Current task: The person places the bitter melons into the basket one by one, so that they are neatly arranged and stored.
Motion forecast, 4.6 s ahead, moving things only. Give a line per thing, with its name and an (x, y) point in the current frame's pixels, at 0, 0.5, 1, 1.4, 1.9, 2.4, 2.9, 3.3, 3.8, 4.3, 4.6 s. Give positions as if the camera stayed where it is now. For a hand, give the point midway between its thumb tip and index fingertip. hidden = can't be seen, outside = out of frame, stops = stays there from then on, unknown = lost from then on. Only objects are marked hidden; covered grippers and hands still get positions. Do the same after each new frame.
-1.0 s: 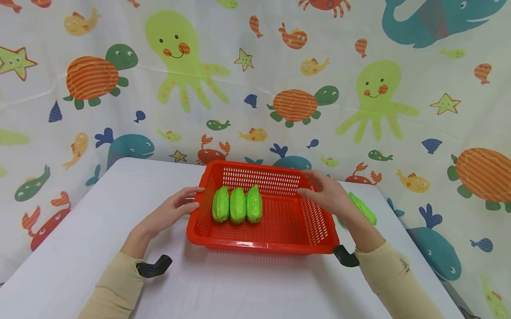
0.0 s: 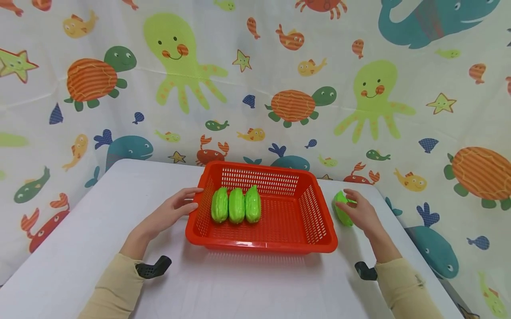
green bitter melon: (343, 209) (344, 210) (341, 209) (339, 209) (340, 213) (342, 214) (345, 203) (337, 193) (321, 185) (307, 165) (296, 159)
right hand: (336, 197) (342, 202) (339, 205) (334, 207) (332, 211) (331, 212) (335, 198) (328, 190) (312, 183) (300, 162) (288, 155)

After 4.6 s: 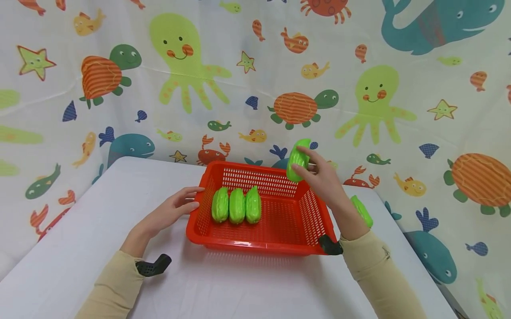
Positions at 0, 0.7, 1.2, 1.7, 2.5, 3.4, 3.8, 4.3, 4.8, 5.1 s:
green bitter melon: (298, 160) (285, 168) (276, 186) (274, 196) (272, 207) stops
right hand: (290, 157) (275, 164) (265, 184) (263, 194) (260, 207) (258, 207) (258, 202) (258, 200) (263, 194) (270, 187)

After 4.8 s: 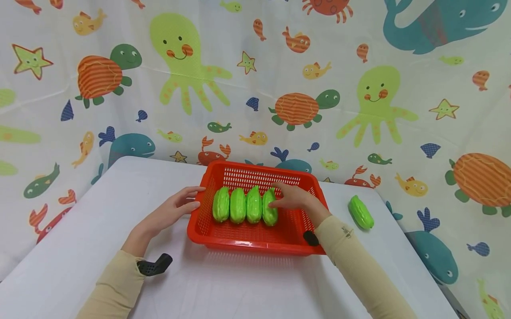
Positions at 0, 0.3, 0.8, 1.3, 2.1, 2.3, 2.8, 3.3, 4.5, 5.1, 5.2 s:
green bitter melon: (361, 213) (361, 213) (361, 213) (361, 213) (361, 213) (361, 213) (361, 213) (364, 215) (364, 221) (351, 197) (347, 193)
right hand: (265, 195) (272, 188) (290, 184) (308, 187) (335, 188) (344, 192) (353, 202) (356, 208) (354, 216) (342, 190) (341, 185)

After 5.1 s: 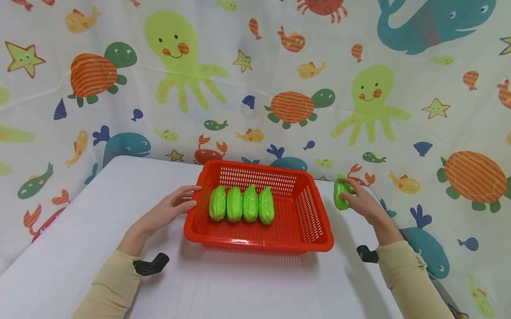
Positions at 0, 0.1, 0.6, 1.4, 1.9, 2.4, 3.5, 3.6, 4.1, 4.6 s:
green bitter melon: (343, 192) (339, 188) (322, 171) (291, 166) (286, 170) (284, 184) (282, 203) (282, 203) (283, 206) (282, 209)
right hand: (336, 187) (335, 182) (317, 167) (286, 159) (281, 163) (277, 179) (273, 199) stops

